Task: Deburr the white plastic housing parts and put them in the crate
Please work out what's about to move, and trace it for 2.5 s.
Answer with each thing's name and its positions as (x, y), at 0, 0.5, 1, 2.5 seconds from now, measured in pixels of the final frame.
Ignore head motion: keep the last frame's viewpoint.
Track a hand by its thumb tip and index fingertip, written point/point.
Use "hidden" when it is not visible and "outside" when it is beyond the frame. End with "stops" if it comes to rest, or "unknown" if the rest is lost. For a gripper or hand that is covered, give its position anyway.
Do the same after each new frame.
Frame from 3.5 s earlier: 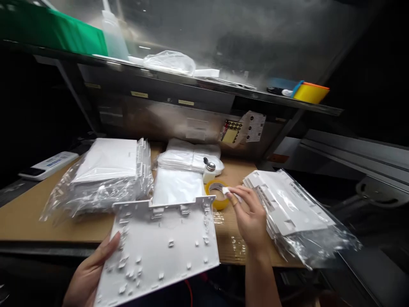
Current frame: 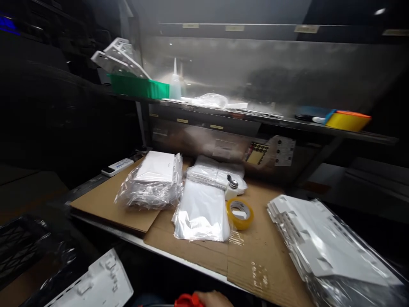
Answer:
white plastic housing panel: hidden (205, 290) (305, 303) (208, 274)

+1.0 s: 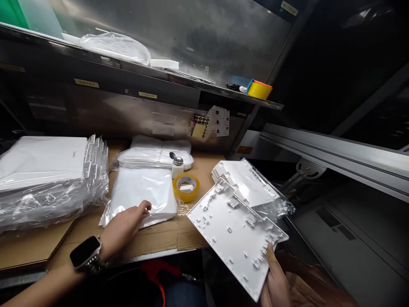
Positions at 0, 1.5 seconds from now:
white plastic housing panel: (235, 235) (151, 262)
left hand: (147, 216)/(149, 212) (161, 217)/(152, 205)
right hand: (267, 241)/(254, 233) (195, 227)/(182, 229)

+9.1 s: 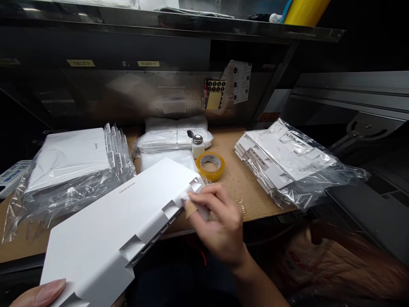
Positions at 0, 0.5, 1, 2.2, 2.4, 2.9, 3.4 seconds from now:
small white wiping pad: (190, 200) (235, 181) (177, 210) (134, 249) (125, 258) (95, 293) (127, 254)
right hand: (191, 202)/(186, 198) (235, 186)/(237, 180) (183, 216)/(181, 208) (146, 249)/(140, 244) (137, 260)/(128, 259) (124, 280)/(106, 286) (140, 259)/(127, 262)

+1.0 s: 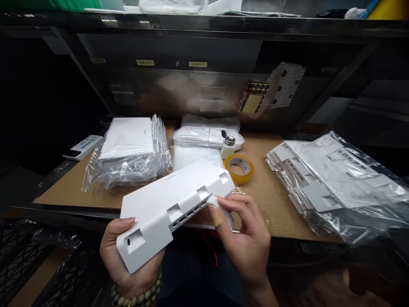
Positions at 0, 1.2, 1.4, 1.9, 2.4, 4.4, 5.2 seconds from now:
white plastic housing panel: (174, 209) (171, 206) (173, 206) (172, 205) (172, 204) (194, 208) (206, 205)
small white wiping pad: (213, 202) (176, 225) (168, 230) (148, 249) (171, 227) (267, 192) (273, 192)
left hand: (130, 219)/(130, 194) (143, 220)/(137, 192) (144, 219)/(139, 193) unknown
right hand: (217, 209)/(218, 202) (185, 228)/(181, 222) (177, 235)/(171, 231) (167, 248)/(158, 247) (179, 235)/(172, 234) (271, 196)/(267, 189) (280, 188)/(264, 185)

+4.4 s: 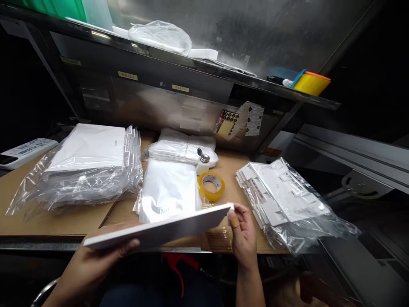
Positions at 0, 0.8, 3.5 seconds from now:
white plastic housing panel: (160, 229) (172, 225) (149, 242)
small white wiping pad: (231, 209) (234, 209) (205, 190)
left hand: (140, 236)/(139, 224) (130, 246)/(140, 216) (93, 231)/(123, 213)
right hand: (233, 213)/(232, 206) (239, 206)/(228, 203) (215, 196)/(210, 189)

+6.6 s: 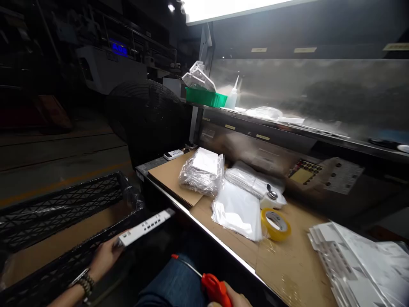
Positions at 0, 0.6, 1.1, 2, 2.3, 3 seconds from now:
white plastic housing panel: (144, 228) (179, 242) (220, 260) outside outside (240, 245)
red air blow gun: hidden (216, 283) (223, 280) (236, 276) (236, 276) hidden

